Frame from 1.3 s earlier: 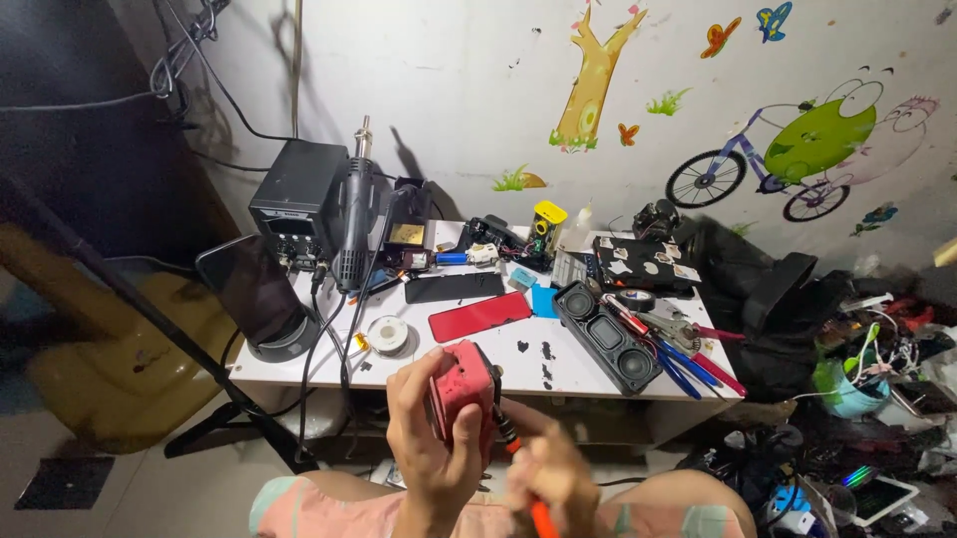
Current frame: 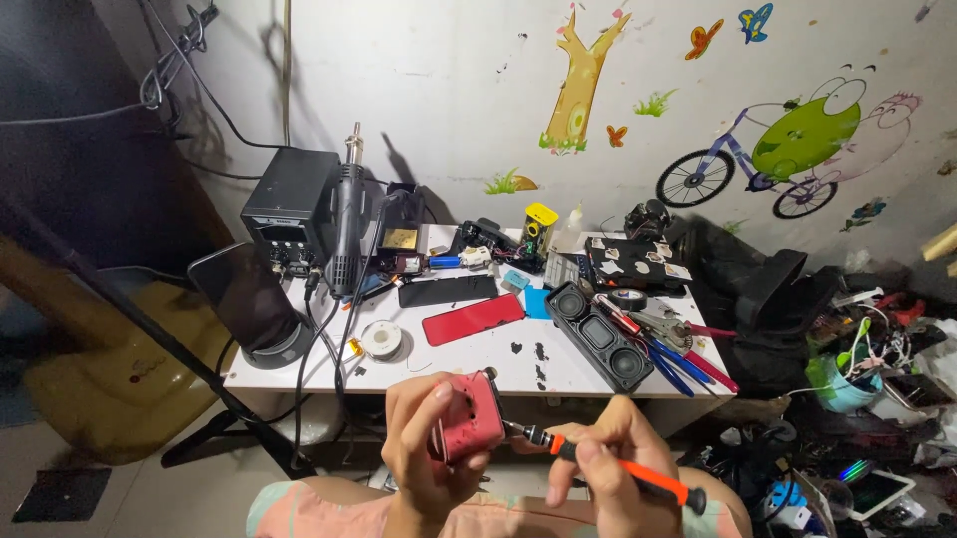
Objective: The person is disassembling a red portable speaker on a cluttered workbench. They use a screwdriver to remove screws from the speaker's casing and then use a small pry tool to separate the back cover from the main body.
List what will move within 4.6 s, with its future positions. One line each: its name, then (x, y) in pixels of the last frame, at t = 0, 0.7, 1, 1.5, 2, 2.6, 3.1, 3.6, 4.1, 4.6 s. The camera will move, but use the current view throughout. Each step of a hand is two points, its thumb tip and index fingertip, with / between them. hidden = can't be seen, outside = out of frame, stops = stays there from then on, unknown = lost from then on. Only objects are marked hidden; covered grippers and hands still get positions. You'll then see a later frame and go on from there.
red portable speaker: (468, 417) (467, 428) (466, 416) (468, 418) (477, 424) (482, 427) (490, 428) (496, 427) (497, 434) (488, 424)
orange and black screwdriver: (606, 463) (588, 487) (547, 486) (609, 446) (607, 445) (610, 440) (618, 452) (586, 487) (618, 471) (569, 482)
left hand: (480, 456)/(446, 392) (482, 468)/(454, 408) (485, 453)/(462, 404) (482, 459)/(459, 396) (486, 469)/(469, 396) (484, 469)/(474, 393) (496, 470)/(487, 395) (514, 463)/(497, 400) (513, 475)/(498, 413) (510, 460)/(494, 407)
right hand: (583, 441)/(588, 457) (570, 468)/(575, 476) (528, 467)/(529, 473) (585, 418)/(592, 445) (586, 412)/(600, 442) (603, 407)/(604, 441) (611, 416)/(604, 462) (575, 471)/(572, 479) (590, 433)/(560, 470) (562, 462)/(573, 485)

